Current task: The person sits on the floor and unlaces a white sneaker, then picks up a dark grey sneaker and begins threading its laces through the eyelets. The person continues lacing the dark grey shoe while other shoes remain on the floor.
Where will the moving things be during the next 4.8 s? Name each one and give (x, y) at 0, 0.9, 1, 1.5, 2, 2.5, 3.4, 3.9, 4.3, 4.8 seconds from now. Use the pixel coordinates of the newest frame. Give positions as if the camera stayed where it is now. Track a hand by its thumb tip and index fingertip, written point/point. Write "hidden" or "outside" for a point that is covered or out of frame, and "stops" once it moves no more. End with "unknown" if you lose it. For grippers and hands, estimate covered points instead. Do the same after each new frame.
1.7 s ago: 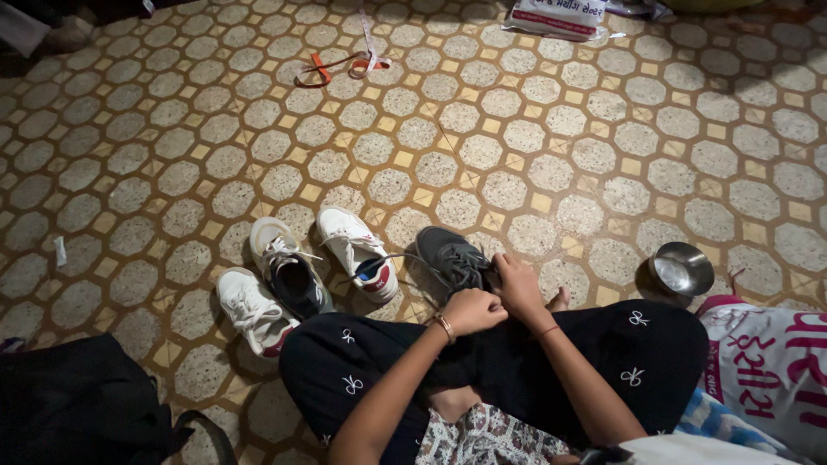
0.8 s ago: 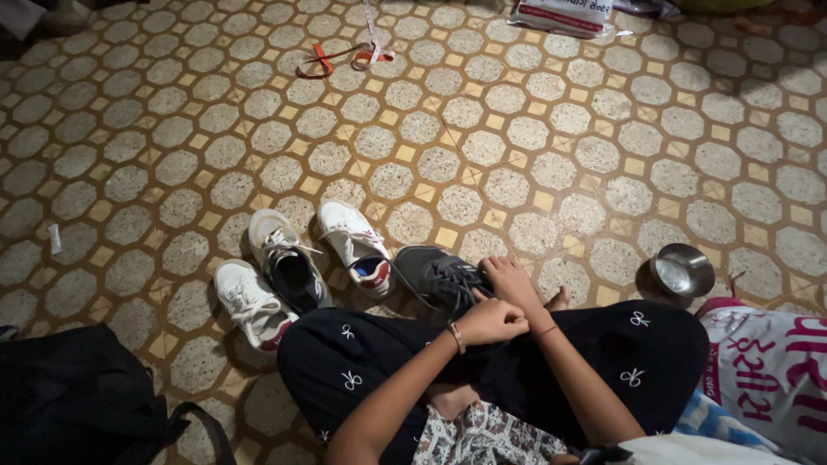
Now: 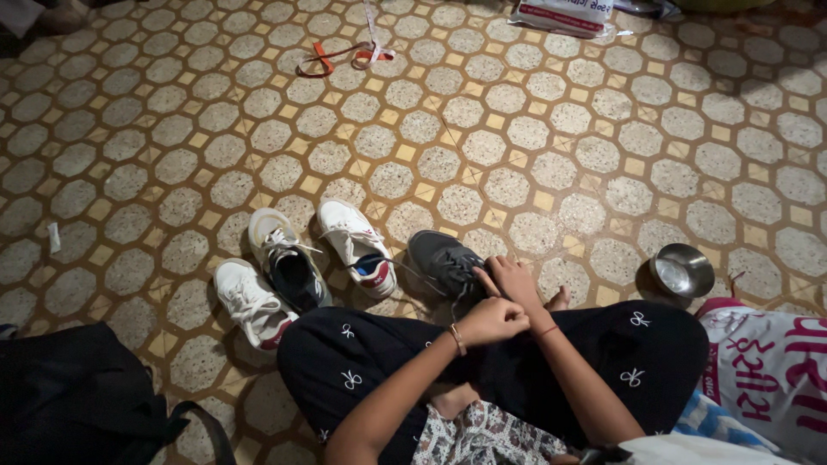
dark grey shoelace: (463, 278) (467, 281) (468, 280) (473, 312) (465, 300) (466, 297) (472, 285) (468, 275) stops
left hand: (527, 321)/(513, 325) (541, 347)/(524, 347) (542, 350)/(525, 351) (574, 436)/(556, 431) (442, 279)/(433, 259) (464, 283)/(448, 258) (472, 286)/(455, 260) (480, 281)/(467, 273) (470, 278)/(464, 272) (469, 277)/(462, 273)
right hand: (476, 274)/(492, 269) (480, 270)/(489, 267) (482, 270)/(490, 265) (474, 272)/(487, 272) (474, 270)/(488, 271) (475, 270)/(488, 270) (477, 269)/(489, 270) (476, 269)/(488, 270) (477, 278)/(468, 265) (476, 281)/(473, 272)

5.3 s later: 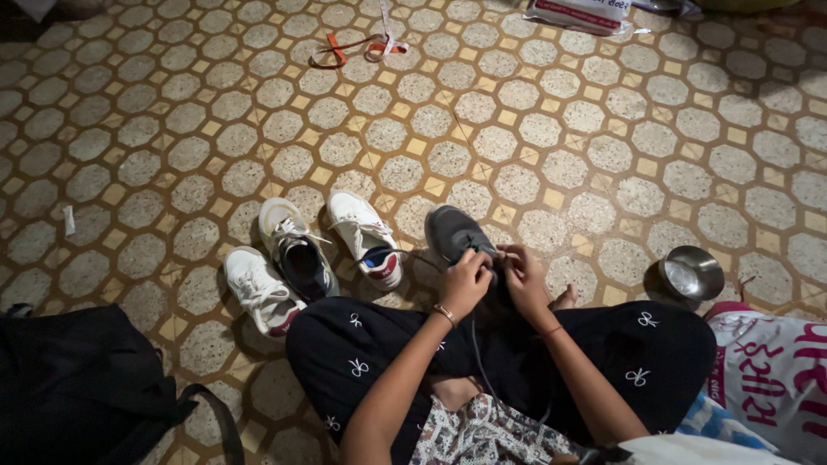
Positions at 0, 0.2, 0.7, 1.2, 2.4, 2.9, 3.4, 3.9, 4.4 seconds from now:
dark grey sneaker: (465, 245) (470, 247) (489, 243) (502, 242) (486, 261) (490, 260) (486, 260) (488, 241) (482, 240)
dark grey shoelace: (488, 253) (493, 254) (514, 253) (526, 255) (496, 270) (502, 272) (496, 271) (503, 243) (494, 248)
left hand: (488, 267)/(488, 264) (489, 270)/(490, 268) (503, 277)/(506, 274) (507, 280)/(512, 281) (618, 454)/(643, 439) outside outside (523, 256)/(512, 260) (512, 288)/(505, 262)
right hand: (504, 259)/(502, 248) (509, 257)/(510, 245) (533, 252)/(551, 240) (541, 249)/(560, 241) (528, 265)/(534, 260) (535, 267)/(540, 263) (530, 266)/(534, 261) (532, 248)/(531, 242) (510, 260)/(514, 255)

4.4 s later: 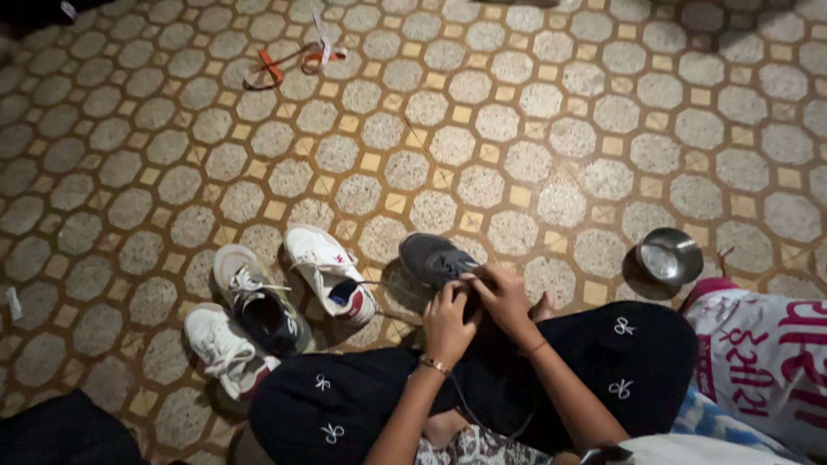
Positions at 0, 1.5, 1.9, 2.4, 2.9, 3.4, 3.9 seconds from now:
dark grey shoelace: (455, 270) (469, 258) (452, 257) (453, 255) (451, 259) (451, 260) (444, 264)
left hand: (480, 311)/(468, 285) (431, 270)/(427, 259) (438, 279)/(436, 262) (440, 277)/(432, 271) (440, 281)/(432, 272) (443, 281)/(431, 278) (438, 284)/(426, 279)
right hand: (474, 281)/(477, 274) (491, 254)/(485, 244) (453, 281)/(455, 258) (457, 285)/(451, 279) (456, 289)/(452, 281) (462, 287)/(458, 280) (458, 280)/(459, 272)

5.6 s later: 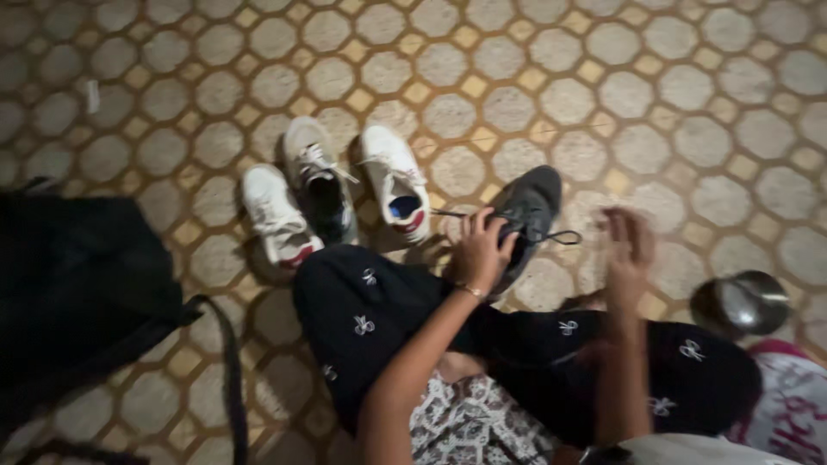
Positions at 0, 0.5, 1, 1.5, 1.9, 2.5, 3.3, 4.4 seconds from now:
dark grey sneaker: (519, 222) (535, 214) (529, 218) (533, 221) (537, 209) (537, 205) (517, 181) (548, 185)
dark grey shoelace: (538, 232) (532, 216) (535, 219) (560, 231) (547, 205) (539, 201) (565, 213) (589, 204)
left hand: (515, 237)/(504, 225) (520, 233)/(511, 225) (516, 230)/(507, 222) (515, 231)/(506, 221) (519, 215)/(513, 201) (522, 203)/(514, 194) (485, 178)/(488, 165) (553, 196)/(539, 184)
right hand: (593, 225)/(601, 215) (531, 242)/(531, 236) (540, 238)/(546, 231) (594, 233)/(600, 234) (552, 223)/(567, 197) (535, 222)/(540, 208) (632, 192)/(660, 184) (550, 213)/(554, 207)

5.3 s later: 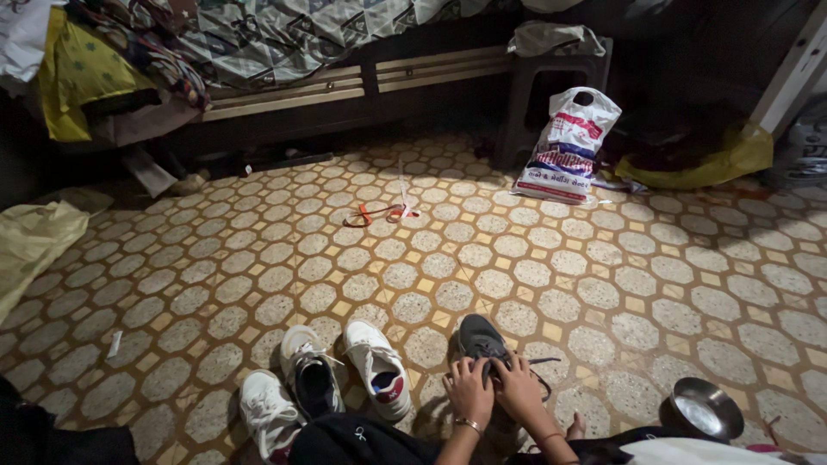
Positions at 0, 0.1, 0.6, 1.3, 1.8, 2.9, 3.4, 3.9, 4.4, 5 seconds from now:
left hand: (489, 377)/(484, 361) (489, 377)/(484, 362) (486, 371)/(484, 363) (483, 365)/(478, 357) (483, 369)/(479, 361) (479, 380)/(470, 369) (481, 381)/(464, 381) (482, 384)/(475, 374) (483, 386)/(476, 375) (471, 381)/(468, 377)

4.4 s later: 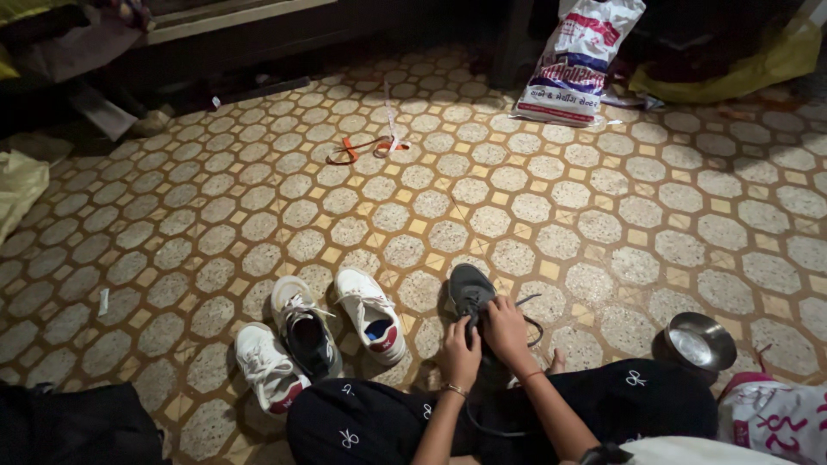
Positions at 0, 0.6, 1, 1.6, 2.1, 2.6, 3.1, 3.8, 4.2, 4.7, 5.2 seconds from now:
dark grey sneaker: (473, 304) (478, 306) (479, 308) (484, 314) (487, 313) (490, 311) (490, 312) (491, 314) (490, 312) (482, 312) (495, 317)
dark grey shoelace: (514, 310) (519, 309) (520, 309) (519, 310) (491, 307) (491, 305) (486, 306) (490, 304) (490, 303) (490, 299) (503, 310)
left hand: (475, 329)/(468, 318) (463, 323)/(461, 319) (470, 326)/(467, 319) (464, 322)/(463, 317) (473, 325)/(470, 317) (473, 325)/(443, 305) (475, 324)/(442, 301) (478, 323)/(439, 301) (475, 324)/(442, 302) (468, 321)/(431, 303) (479, 325)/(443, 302)
right hand: (486, 320)/(490, 308) (484, 320)/(480, 309) (483, 319)/(482, 309) (489, 310)/(490, 305) (497, 312)/(499, 301) (493, 319)/(495, 311) (488, 319)/(495, 314) (510, 297)/(509, 289) (505, 300)/(504, 291) (502, 309)/(507, 287) (534, 298)/(525, 294)

